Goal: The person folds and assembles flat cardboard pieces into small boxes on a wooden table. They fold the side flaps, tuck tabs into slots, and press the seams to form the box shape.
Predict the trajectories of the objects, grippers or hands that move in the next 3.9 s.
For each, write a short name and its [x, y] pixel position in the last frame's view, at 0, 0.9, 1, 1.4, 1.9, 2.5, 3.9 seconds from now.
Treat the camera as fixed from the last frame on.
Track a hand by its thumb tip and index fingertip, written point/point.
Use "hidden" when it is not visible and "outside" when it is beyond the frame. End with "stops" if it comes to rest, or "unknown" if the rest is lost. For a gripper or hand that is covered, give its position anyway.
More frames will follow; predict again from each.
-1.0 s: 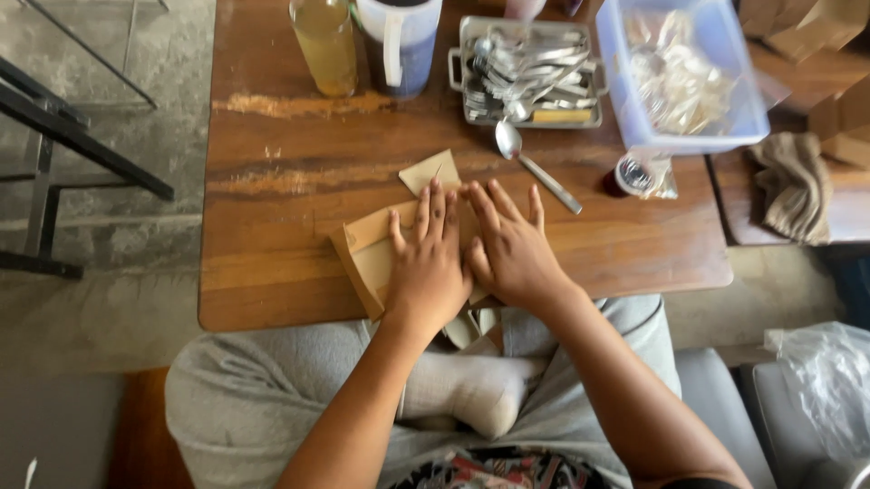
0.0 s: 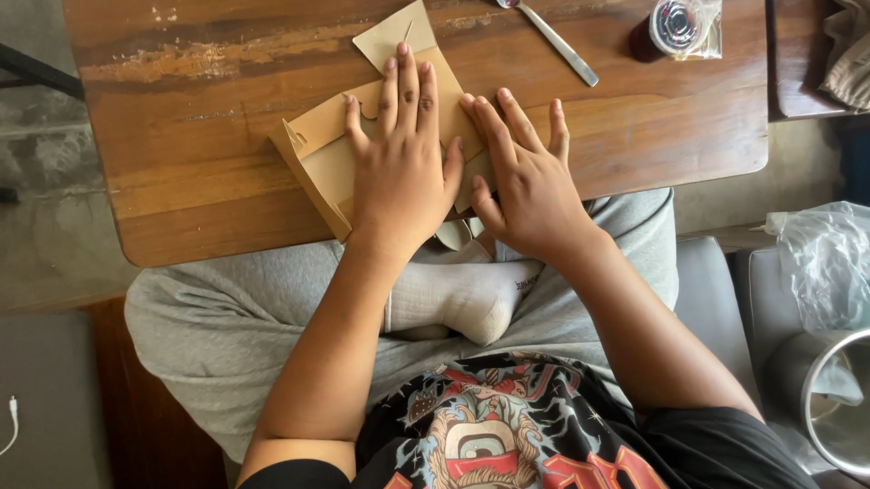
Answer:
brown cardboard box blank: [381, 143] [392, 137] [390, 136] [387, 137] [385, 142] [388, 139] [400, 130]
left hand: [459, 138]/[427, 62] [465, 134]/[427, 60] [465, 132]/[426, 60] [462, 136]/[429, 61] [453, 127]/[428, 59] [459, 144]/[427, 63] [431, 147]/[404, 60]
right hand: [479, 180]/[472, 102] [504, 206]/[501, 139] [499, 201]/[497, 133] [473, 160]/[471, 93] [451, 116]/[443, 47] [472, 177]/[471, 97] [465, 225]/[465, 162]

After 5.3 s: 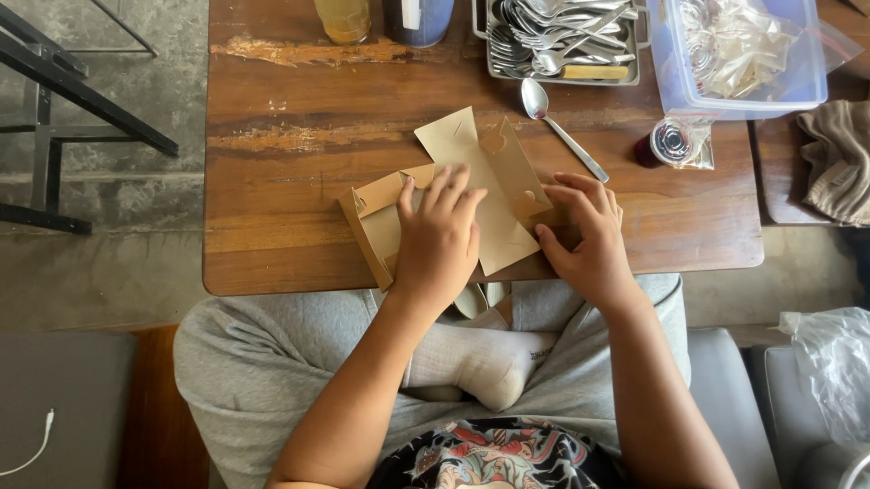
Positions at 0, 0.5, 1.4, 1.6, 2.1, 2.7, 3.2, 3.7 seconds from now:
brown cardboard box blank: [459, 201] [471, 200] [456, 178] [464, 175] [464, 178] [474, 171] [460, 180] [413, 212]
left hand: [467, 219]/[481, 195] [444, 245]/[452, 219] [441, 222]/[425, 176] [422, 206]/[421, 150] [471, 230]/[420, 158] [426, 246]/[394, 177] [469, 245]/[414, 183] [416, 255]/[423, 218]
right hand: [539, 232]/[546, 187] [547, 219]/[549, 214] [518, 205]/[519, 181] [539, 199]/[545, 178] [512, 206]/[512, 166] [531, 202]/[523, 182] [498, 226]/[493, 172] [474, 233]/[455, 213]

